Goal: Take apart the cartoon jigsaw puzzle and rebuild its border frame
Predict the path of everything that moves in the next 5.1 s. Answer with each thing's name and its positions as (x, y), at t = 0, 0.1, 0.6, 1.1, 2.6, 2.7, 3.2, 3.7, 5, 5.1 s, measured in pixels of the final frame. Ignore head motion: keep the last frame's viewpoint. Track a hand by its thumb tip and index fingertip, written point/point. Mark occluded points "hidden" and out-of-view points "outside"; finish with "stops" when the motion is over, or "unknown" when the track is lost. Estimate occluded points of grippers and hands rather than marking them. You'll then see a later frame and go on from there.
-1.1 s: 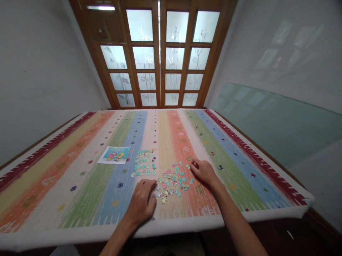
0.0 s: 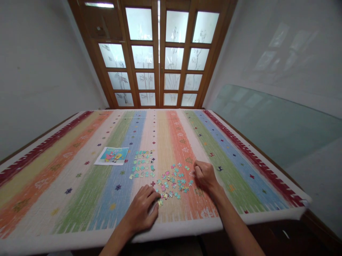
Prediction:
pile of loose puzzle pieces: (174, 183) (174, 183) (174, 183) (174, 183) (173, 184) (173, 183) (175, 182) (177, 180) (178, 174) (178, 173)
left hand: (155, 203)/(161, 201) (155, 202)/(161, 201) (157, 200)/(158, 204) (157, 200)/(157, 205) (128, 186)/(125, 192) (128, 185)/(124, 193) (128, 183)/(123, 191) (127, 183)/(123, 192) (123, 179)/(123, 189) (122, 175)/(121, 186)
right hand: (196, 167)/(197, 173) (196, 167)/(196, 173) (199, 169)/(200, 173) (194, 170)/(193, 174) (154, 193)/(160, 171) (154, 192)/(160, 170) (161, 204)/(152, 191) (163, 192)/(162, 172) (173, 175)/(167, 167) (172, 179)/(166, 169)

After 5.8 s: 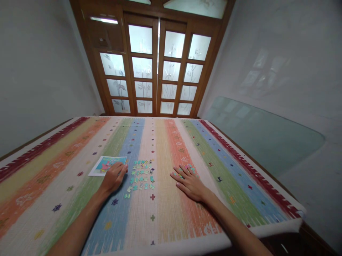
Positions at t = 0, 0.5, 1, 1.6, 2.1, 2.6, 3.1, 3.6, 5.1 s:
pile of loose puzzle pieces: (186, 173) (197, 166) (198, 166) (197, 166) (198, 167) stops
right hand: (176, 185)/(170, 175) (188, 170)/(186, 162) (191, 169)/(189, 161) (203, 160)/(196, 159) (204, 158)/(195, 156) (195, 170)/(192, 159) (193, 168)/(190, 159) (192, 169)/(190, 160) (194, 170)/(188, 165)

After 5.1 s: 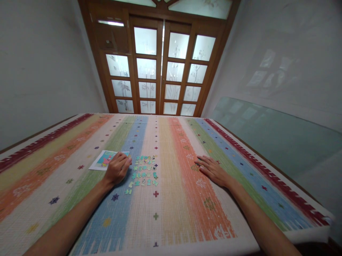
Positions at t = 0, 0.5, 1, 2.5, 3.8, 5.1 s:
left hand: (129, 160)/(130, 168) (136, 166)/(135, 171) (139, 187)/(144, 182) (160, 191)/(164, 192) (160, 201)/(167, 201) (164, 203)/(168, 200)
right hand: (200, 168)/(194, 163) (185, 164)/(180, 158) (179, 171)/(175, 168) (170, 187)/(170, 193) (169, 187)/(169, 188) (167, 170)/(167, 170)

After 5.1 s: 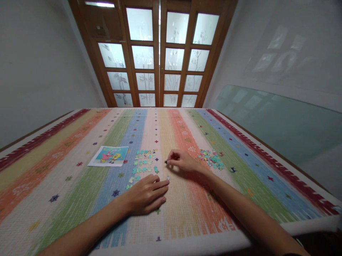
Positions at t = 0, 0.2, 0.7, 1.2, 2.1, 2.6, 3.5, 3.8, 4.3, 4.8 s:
dark-patterned puzzle piece: (166, 162) (175, 175) (172, 180) stops
small turquoise edge piece: hidden hidden hidden hidden hidden hidden (152, 149) (153, 149) (172, 174) (174, 178)
left hand: (165, 198)/(170, 194) (166, 198)/(170, 194) (165, 196)/(171, 192) (165, 196)/(170, 191) (157, 185)/(165, 182) (135, 158)/(139, 154) (155, 151)/(154, 153) (157, 150)/(156, 152) (172, 170)/(173, 173) (156, 165)/(157, 167)
right hand: (168, 163)/(168, 164) (175, 172)/(174, 173) (173, 178)/(171, 181) (174, 179)/(171, 181) (173, 176)/(172, 179) (174, 182)/(172, 180) (180, 165)/(180, 169) (179, 166)/(180, 170) (173, 175)/(175, 172) (177, 179)/(176, 178)

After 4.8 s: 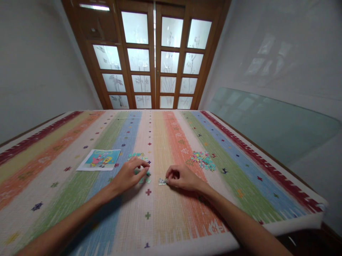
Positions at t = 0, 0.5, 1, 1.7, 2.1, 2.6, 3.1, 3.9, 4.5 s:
left hand: (147, 168)/(149, 170) (134, 162)/(136, 164) (132, 163)/(135, 165) (130, 159)/(133, 159) (126, 158)/(128, 157) (123, 168)/(126, 167) (123, 169)/(125, 169) stops
right hand: (169, 182)/(167, 181) (168, 182)/(169, 182) (167, 181)/(165, 181) (166, 189)/(164, 188) (167, 187)/(165, 188) stops

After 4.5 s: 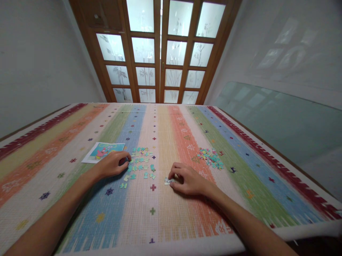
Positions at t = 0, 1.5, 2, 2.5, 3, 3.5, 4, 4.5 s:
light green edge piece: hidden hidden hidden hidden (146, 148) (148, 150) (153, 157) (165, 188)
left hand: (126, 164)/(130, 164) (141, 157)/(145, 152) (148, 149)/(150, 145) (145, 149)/(150, 143) (146, 148)/(148, 148) (149, 149)/(147, 150) (154, 160)/(154, 162) (163, 185)/(164, 189)

